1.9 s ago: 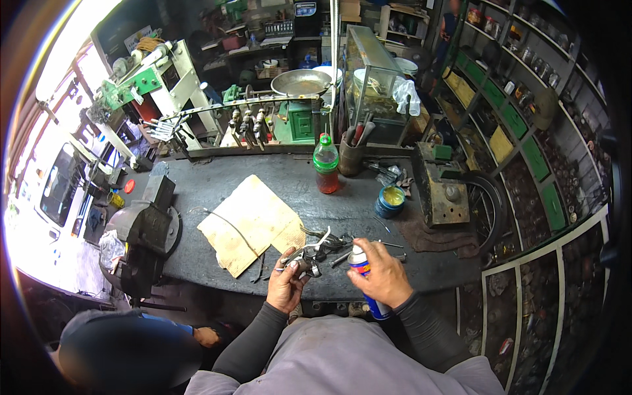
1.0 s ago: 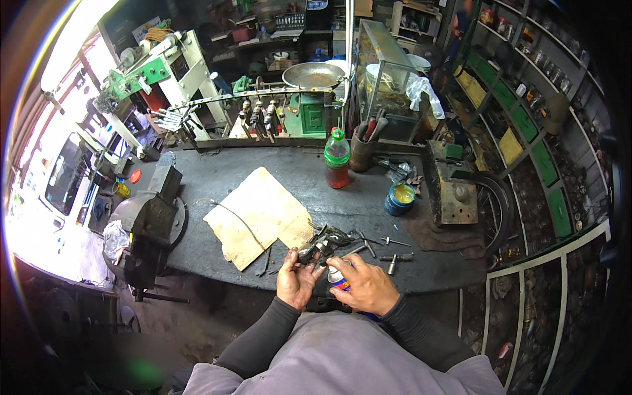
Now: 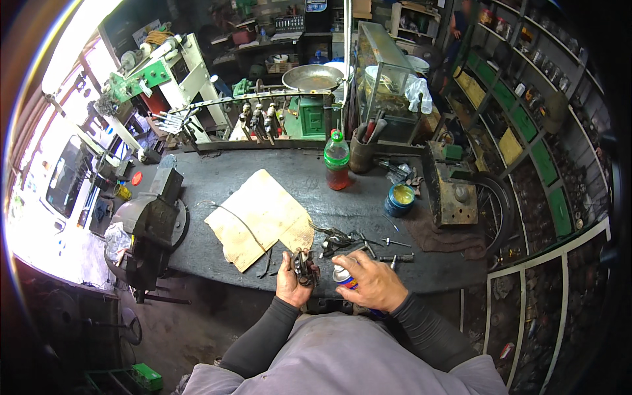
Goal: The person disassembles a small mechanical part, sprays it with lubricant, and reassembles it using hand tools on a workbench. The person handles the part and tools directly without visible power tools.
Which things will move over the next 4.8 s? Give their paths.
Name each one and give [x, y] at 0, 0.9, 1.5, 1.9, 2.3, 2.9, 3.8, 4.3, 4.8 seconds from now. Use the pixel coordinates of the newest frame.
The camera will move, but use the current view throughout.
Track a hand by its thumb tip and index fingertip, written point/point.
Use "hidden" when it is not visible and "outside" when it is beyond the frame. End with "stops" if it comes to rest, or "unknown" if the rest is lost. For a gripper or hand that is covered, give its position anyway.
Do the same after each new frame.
blue lubricant spray can: [353, 289] [361, 283] [360, 280] [345, 286] [425, 238] [369, 203] stops
black bicycle shifter with silver brake lever: [304, 267] [306, 272] [303, 268] [309, 273] [283, 270] [280, 269] [282, 317] [295, 345] outside
black bicycle shifter with silver brake lever: [337, 239] [337, 239] [337, 239] [337, 239] [337, 239] [337, 239] [331, 242] [332, 258] [316, 374]
left hand: [282, 251]/[303, 251] [291, 252]/[315, 254] [293, 255]/[313, 254] [299, 256]/[314, 253] [274, 261]/[278, 260] [270, 268]/[266, 261] [273, 324]/[267, 314] [297, 354]/[281, 348] outside
right hand: [341, 290]/[337, 258] [345, 278]/[349, 247] [343, 277]/[345, 244] [335, 291]/[329, 261] [434, 229]/[467, 214] [366, 206]/[384, 181] [340, 244]/[339, 227] [345, 258]/[333, 234] [319, 361]/[314, 361]

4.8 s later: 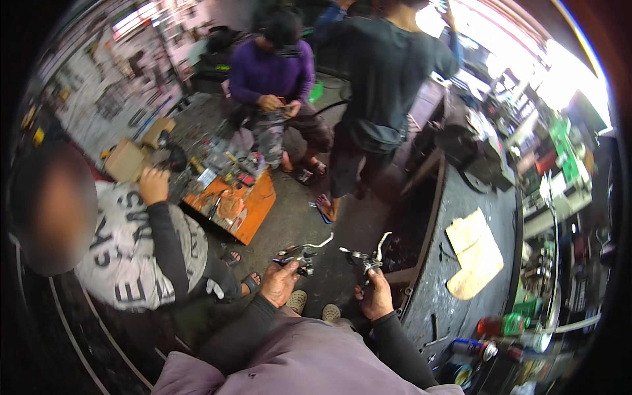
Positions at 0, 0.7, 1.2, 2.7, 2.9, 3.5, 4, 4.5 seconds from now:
black bicycle shifter with silver brake lever: [300, 259] [255, 272] [265, 269] [259, 283] [256, 265] [246, 230] [241, 230] [233, 224]
black bicycle shifter with silver brake lever: [366, 264] [319, 246] [323, 251] [350, 245] [341, 234] [311, 191] [263, 165] [236, 159]
left hand: [295, 264]/[294, 249] [257, 282]/[252, 268] [269, 278]/[259, 262] [258, 285]/[251, 275] [255, 265]/[256, 258] [243, 229]/[244, 227] [242, 230]/[241, 227] [234, 222]/[232, 219]
right hand: [369, 271]/[365, 265] [320, 253]/[316, 246] [326, 258]/[322, 251] [360, 242]/[354, 246] [356, 233]/[346, 234] [321, 187]/[314, 192] [265, 165]/[262, 168] [242, 154]/[237, 160]

